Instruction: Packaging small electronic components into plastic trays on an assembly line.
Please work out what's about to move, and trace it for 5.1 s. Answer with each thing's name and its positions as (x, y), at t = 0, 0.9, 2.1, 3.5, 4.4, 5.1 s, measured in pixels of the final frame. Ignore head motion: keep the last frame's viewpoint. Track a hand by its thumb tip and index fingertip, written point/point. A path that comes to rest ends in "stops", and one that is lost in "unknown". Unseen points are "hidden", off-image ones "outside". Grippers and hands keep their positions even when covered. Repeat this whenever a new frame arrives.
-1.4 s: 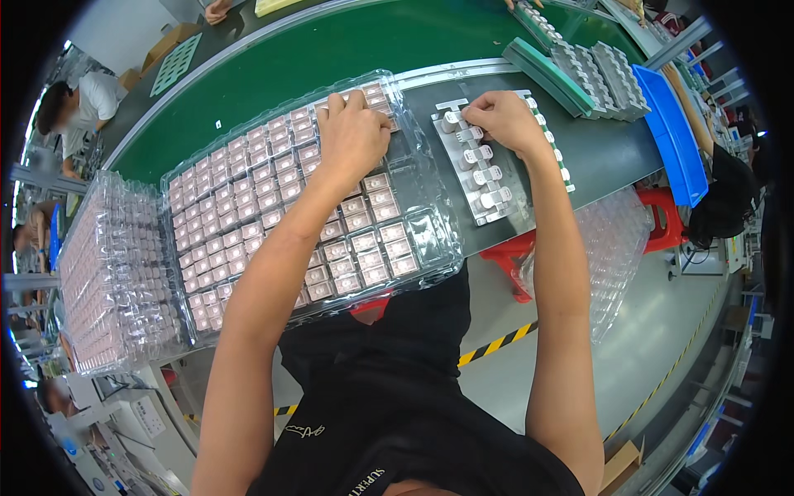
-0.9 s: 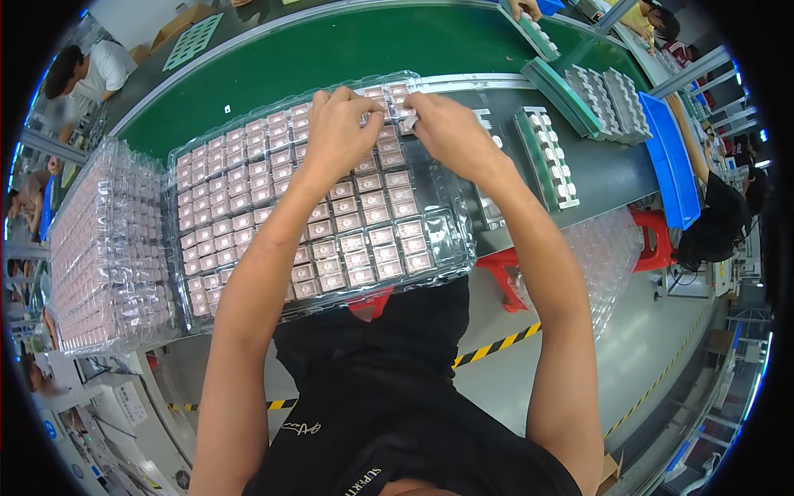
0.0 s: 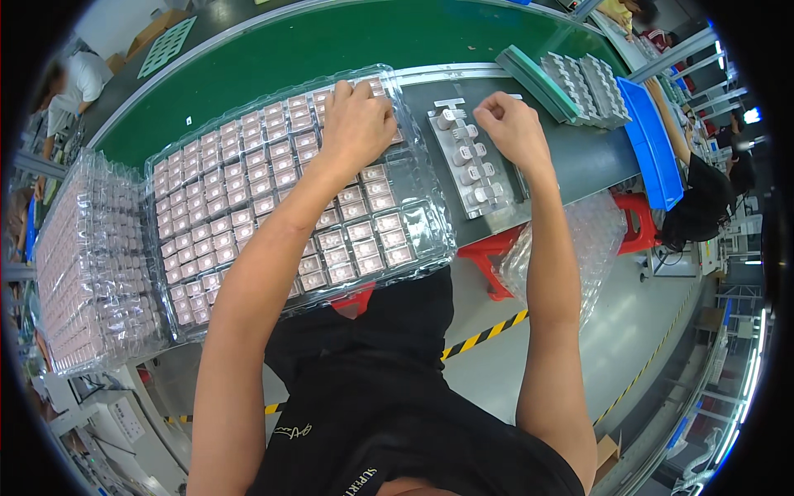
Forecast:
small pink-and-white component: (471, 130) (473, 133) (388, 149) (406, 171) stops
small pink-and-white component: (479, 150) (479, 150) (479, 150) (433, 171) (411, 194) (411, 194)
left hand: (392, 116)/(387, 114) (403, 124)/(399, 117) (369, 123)/(376, 120) (403, 187)/(404, 180) (414, 172)/(418, 168) (437, 186)/(441, 181)
right hand: (475, 114)/(482, 114) (466, 131)/(466, 132) (405, 160)/(394, 153) (443, 166)/(441, 155) (504, 158)/(504, 150) (485, 167)/(489, 164)

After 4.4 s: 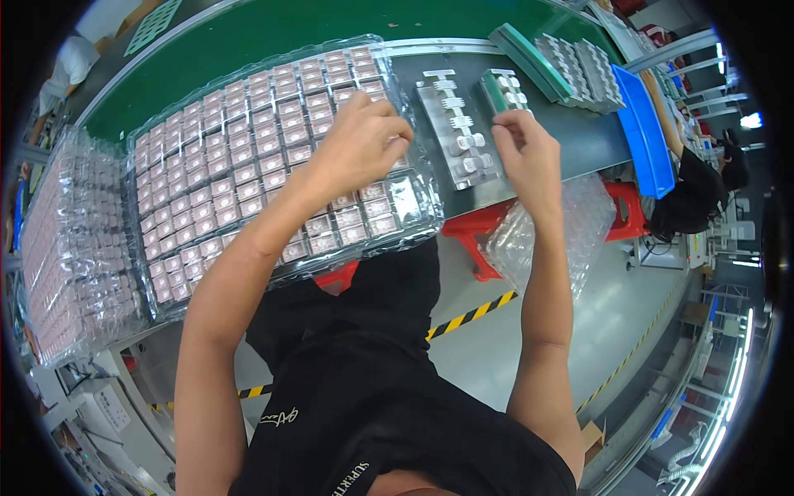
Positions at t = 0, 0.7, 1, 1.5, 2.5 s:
small pink-and-white component: (478, 140) (478, 139) (483, 131) (399, 189) hidden
left hand: (401, 140)/(405, 137) (425, 156)/(429, 151) (399, 194)/(400, 189) (372, 151)/(377, 147) (426, 194)/(435, 189)
right hand: (495, 130)/(495, 123) (474, 140)/(478, 138) (489, 134)/(482, 118) (415, 201)/(406, 194) (489, 154)/(488, 153)

